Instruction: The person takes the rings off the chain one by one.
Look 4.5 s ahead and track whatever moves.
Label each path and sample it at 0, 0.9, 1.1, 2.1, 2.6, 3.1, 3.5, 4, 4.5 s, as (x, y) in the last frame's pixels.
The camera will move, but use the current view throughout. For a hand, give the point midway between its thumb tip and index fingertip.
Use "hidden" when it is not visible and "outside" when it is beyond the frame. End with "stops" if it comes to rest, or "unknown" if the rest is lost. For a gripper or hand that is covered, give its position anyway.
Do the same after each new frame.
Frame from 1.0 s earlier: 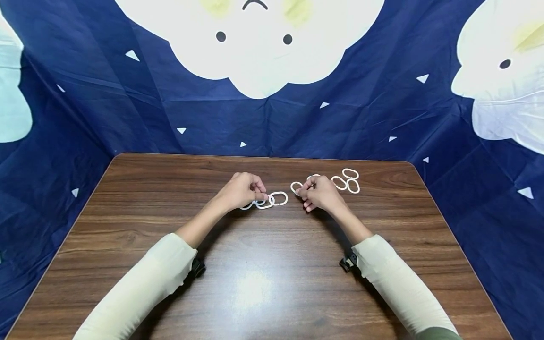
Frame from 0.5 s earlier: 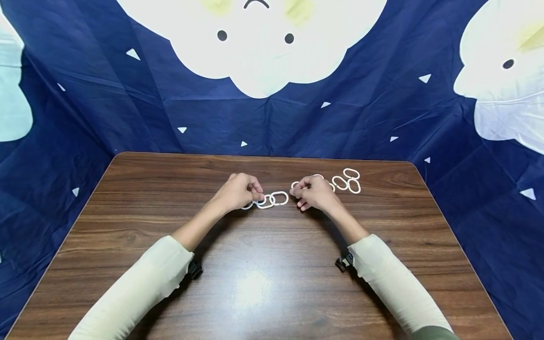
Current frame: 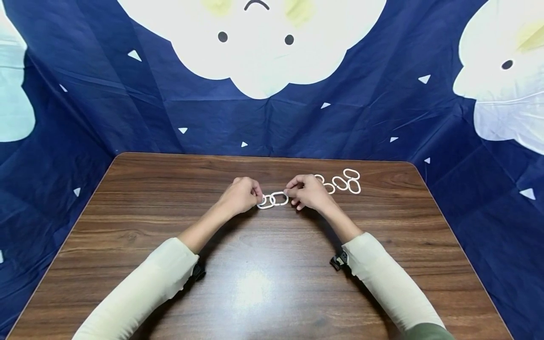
white oval plastic ring: (280, 198) (279, 199) (279, 198) (278, 190) (279, 191) (277, 190) (281, 183) (283, 188) (282, 189)
white oval plastic ring: (266, 201) (266, 201) (267, 202) (273, 199) (274, 201) (273, 201) (272, 203) (276, 209) (277, 213)
white oval plastic ring: (261, 200) (262, 201) (262, 200) (264, 202) (264, 203) (265, 204) (263, 207) (265, 211) (266, 211)
left hand: (253, 201) (252, 200) (254, 200) (262, 193) (263, 195) (262, 195) (262, 196) (266, 202) (269, 206)

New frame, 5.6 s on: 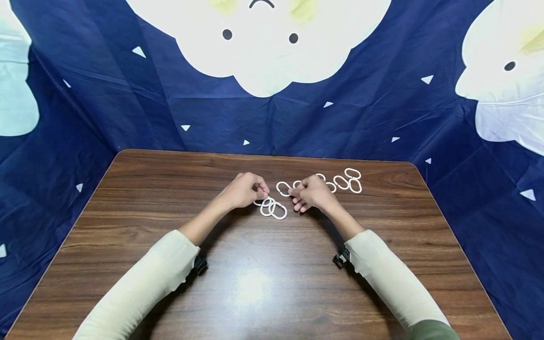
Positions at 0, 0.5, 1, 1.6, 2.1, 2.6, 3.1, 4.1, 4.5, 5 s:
white oval plastic ring: (279, 211) (279, 211) (279, 211) (278, 212) (278, 214) (280, 213) (281, 211) (285, 207) (288, 206) (291, 207)
white oval plastic ring: (268, 207) (268, 207) (268, 207) (268, 209) (268, 209) (269, 208) (271, 205) (276, 200) (279, 199) (283, 200)
right hand: (284, 195) (278, 197) (269, 202) (267, 202) (268, 203) (268, 204) (269, 200) (273, 193) (278, 193) (282, 193)

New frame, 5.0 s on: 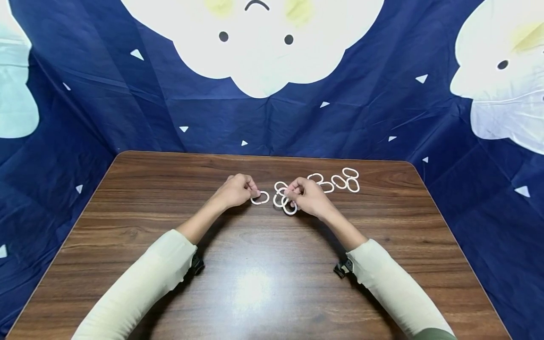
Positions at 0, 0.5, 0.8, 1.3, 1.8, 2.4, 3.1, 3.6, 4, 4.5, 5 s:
white oval plastic ring: (289, 206) (290, 208) (291, 207) (289, 203) (285, 208) (278, 203) (281, 196) (285, 192) (281, 188) stops
left hand: (250, 194) (250, 195) (255, 195) (268, 203) (265, 199) (264, 193) (262, 197) (264, 201) stops

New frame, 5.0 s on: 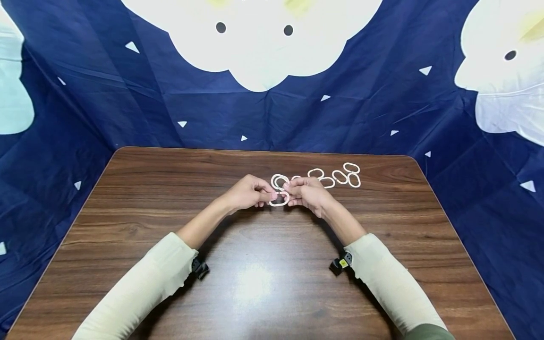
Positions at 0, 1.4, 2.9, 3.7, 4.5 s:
white oval plastic ring: (280, 182) (290, 196) stops
white oval plastic ring: (279, 198) (257, 179) stops
left hand: (267, 198) (246, 179) (243, 182) (243, 181) (237, 183)
right hand: (275, 189) (287, 199) (288, 203) (289, 204) (303, 206)

